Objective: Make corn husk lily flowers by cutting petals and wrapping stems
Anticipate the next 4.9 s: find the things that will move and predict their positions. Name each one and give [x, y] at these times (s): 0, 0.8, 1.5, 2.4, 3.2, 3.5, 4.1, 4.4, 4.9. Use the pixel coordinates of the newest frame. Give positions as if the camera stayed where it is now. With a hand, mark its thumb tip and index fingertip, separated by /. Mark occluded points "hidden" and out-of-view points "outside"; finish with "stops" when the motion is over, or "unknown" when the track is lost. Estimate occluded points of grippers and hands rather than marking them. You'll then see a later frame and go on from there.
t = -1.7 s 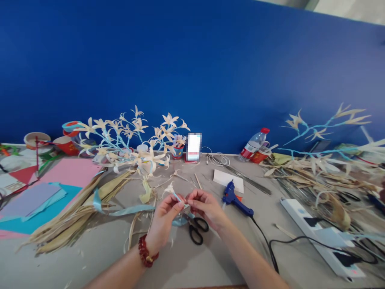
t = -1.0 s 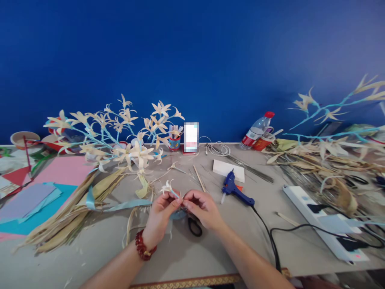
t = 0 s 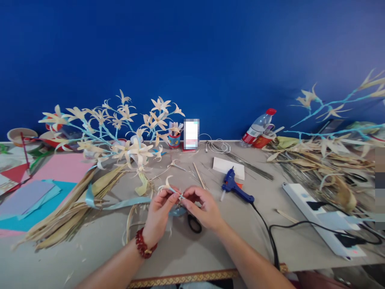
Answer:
blue hot glue gun: [232, 185] [232, 185] [232, 185] [248, 176] [222, 225] [215, 231] [211, 231] stops
right hand: [183, 201]/[183, 200] [185, 198]/[186, 202] [232, 181]/[231, 180] [249, 180]/[244, 176] [217, 235]/[210, 232] [212, 239]/[208, 229] [209, 240]/[206, 233] stops

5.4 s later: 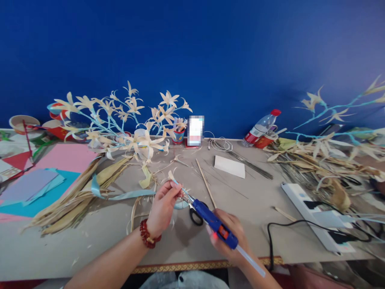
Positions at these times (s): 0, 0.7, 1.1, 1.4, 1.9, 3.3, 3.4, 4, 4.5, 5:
blue hot glue gun: [215, 223] [215, 223] [215, 223] [214, 224] [213, 225] [215, 227] [214, 226] [217, 224] [228, 213] [236, 180]
right hand: [213, 229]/[210, 223] [213, 229]/[212, 225] [213, 231]/[212, 228] [212, 231]/[211, 227] [212, 231]/[211, 225] [214, 232]/[212, 227] [214, 232]/[212, 228] [216, 229]/[214, 227] [226, 215]/[225, 210] [241, 187]/[242, 180]

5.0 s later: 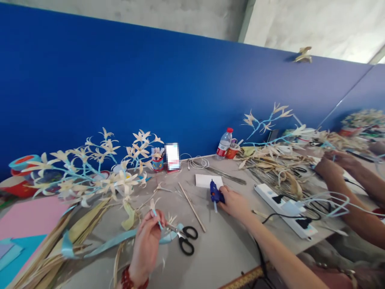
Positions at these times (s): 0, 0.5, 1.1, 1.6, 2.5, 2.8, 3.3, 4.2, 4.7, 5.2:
small corn husk lily with blue stem: [153, 210] [158, 206] [149, 226] [164, 204] hidden hidden hidden [165, 185] stops
left hand: [160, 214]/[160, 223] [163, 212]/[163, 212] [154, 235]/[154, 239] [158, 211]/[161, 212] [165, 190]/[163, 188] [166, 187]/[165, 190] [169, 187]/[167, 190] [170, 229]/[172, 229] [168, 243]/[169, 241] [163, 251]/[164, 261]
right hand: [221, 199]/[220, 193] [201, 214]/[197, 201] [236, 192]/[238, 196] [195, 213]/[195, 216] [187, 219]/[188, 223] [188, 219]/[188, 223] [188, 219]/[189, 222] [182, 242]/[170, 234] [182, 240]/[167, 246] [179, 255]/[167, 257]

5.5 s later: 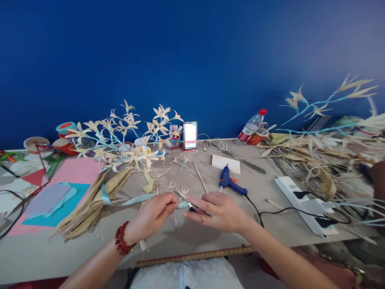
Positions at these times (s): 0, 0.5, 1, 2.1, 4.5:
left hand: [177, 205]/[177, 214] [181, 229]/[181, 237] [180, 226]/[182, 237] [178, 209]/[173, 220] [188, 207]/[195, 206]
right hand: [197, 214]/[184, 216] [195, 225]/[180, 234] [198, 226]/[184, 233] [198, 226]/[184, 226] unknown

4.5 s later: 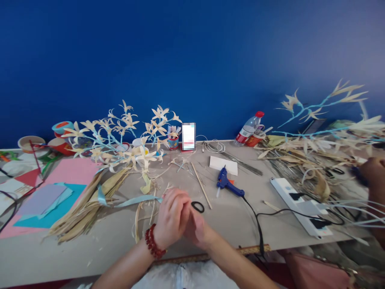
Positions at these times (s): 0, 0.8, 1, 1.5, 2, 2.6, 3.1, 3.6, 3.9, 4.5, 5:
left hand: [185, 208]/[192, 207] [198, 213]/[206, 214] [192, 215]/[200, 218] [177, 208]/[178, 220] [180, 217]/[185, 222] [176, 211]/[178, 219] [179, 217]/[181, 220] [170, 194]/[172, 200] [176, 193]/[179, 197] [182, 203]/[190, 200] [171, 187]/[164, 207]

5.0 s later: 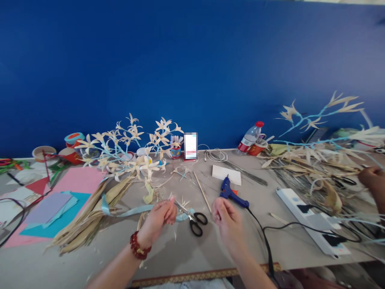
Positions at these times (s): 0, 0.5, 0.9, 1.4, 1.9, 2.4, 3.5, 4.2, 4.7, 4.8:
light blue ribbon strip: [138, 210] [138, 210] [138, 210] [138, 210] [138, 210] [138, 210] [138, 210] [138, 210] [149, 213] [140, 210]
left hand: [173, 197]/[166, 217] [183, 211]/[186, 209] [181, 213]/[190, 208] [191, 223]/[198, 201] [197, 226]/[207, 207] [164, 203]/[191, 192] [223, 264]/[227, 222] [174, 209]/[179, 204] [153, 214]/[155, 213] [137, 212]/[140, 207]
right hand: [216, 202]/[215, 214] [181, 219]/[176, 206] [192, 203]/[187, 205] [186, 209]/[182, 196] [185, 216]/[179, 200] [194, 201]/[194, 183] [195, 205]/[191, 187] [201, 206]/[195, 196] [199, 225]/[195, 217] [199, 224]/[195, 216]

